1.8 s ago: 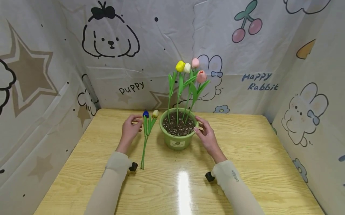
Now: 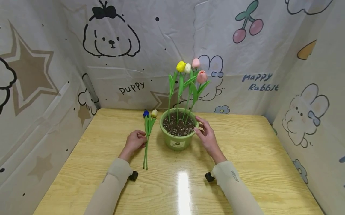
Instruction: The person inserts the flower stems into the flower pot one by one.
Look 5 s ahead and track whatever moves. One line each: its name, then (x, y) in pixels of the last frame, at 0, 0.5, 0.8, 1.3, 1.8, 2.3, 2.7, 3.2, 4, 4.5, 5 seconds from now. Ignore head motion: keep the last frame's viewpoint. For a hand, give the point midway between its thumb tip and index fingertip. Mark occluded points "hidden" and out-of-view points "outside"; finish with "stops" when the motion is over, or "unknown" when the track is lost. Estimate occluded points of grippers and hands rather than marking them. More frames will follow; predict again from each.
blue tulip: (147, 134) (146, 134) (146, 134) (142, 129) (141, 122) (141, 115) (143, 104) (151, 95) (163, 85) (169, 86) (171, 87)
left hand: (147, 136) (147, 137) (146, 136) (142, 132) (141, 128) (141, 122) (144, 115) (151, 105) (164, 96) (169, 98) (171, 99)

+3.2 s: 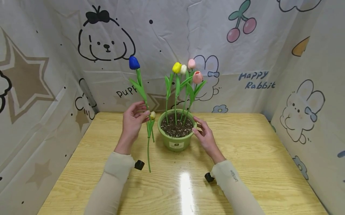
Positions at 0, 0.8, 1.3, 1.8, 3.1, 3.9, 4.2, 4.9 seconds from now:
blue tulip: (144, 97) (155, 87) (162, 88) (164, 90) (167, 93) (170, 95) stops
left hand: (148, 107) (160, 97) (166, 99) (167, 100) (172, 105) (172, 108) stops

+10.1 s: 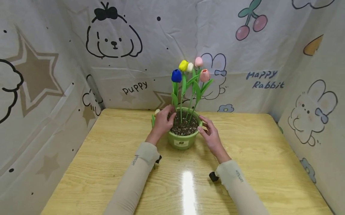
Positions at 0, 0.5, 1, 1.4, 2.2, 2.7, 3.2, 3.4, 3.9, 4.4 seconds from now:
cream tulip with orange base: (153, 122) (153, 122) (153, 122) (153, 122) (153, 122) (153, 122) (153, 122) (153, 122) (155, 135) (154, 135)
left hand: (175, 112) (175, 111) (174, 109) (170, 108) (153, 119) (150, 131) (151, 136) (153, 137) stops

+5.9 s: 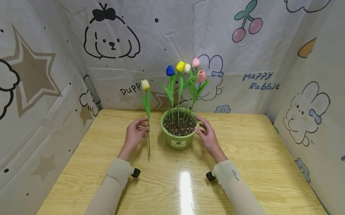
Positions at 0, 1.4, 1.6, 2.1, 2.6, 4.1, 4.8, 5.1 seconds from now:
cream tulip with orange base: (148, 115) (169, 89) (170, 88) (178, 91) (179, 92) (183, 92) (179, 91) (179, 94)
left hand: (150, 123) (170, 101) (172, 99) (178, 101) (179, 102) (182, 103) (178, 103) (179, 105)

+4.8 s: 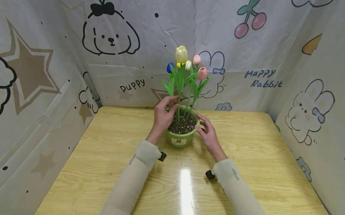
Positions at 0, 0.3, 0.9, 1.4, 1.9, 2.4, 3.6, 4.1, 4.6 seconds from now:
cream tulip with orange base: (180, 89) (180, 91) (179, 94) (180, 96) (179, 96) (179, 97) (179, 100) stops
left hand: (178, 101) (179, 103) (179, 105) (179, 107) (179, 108) (178, 108) (178, 113) stops

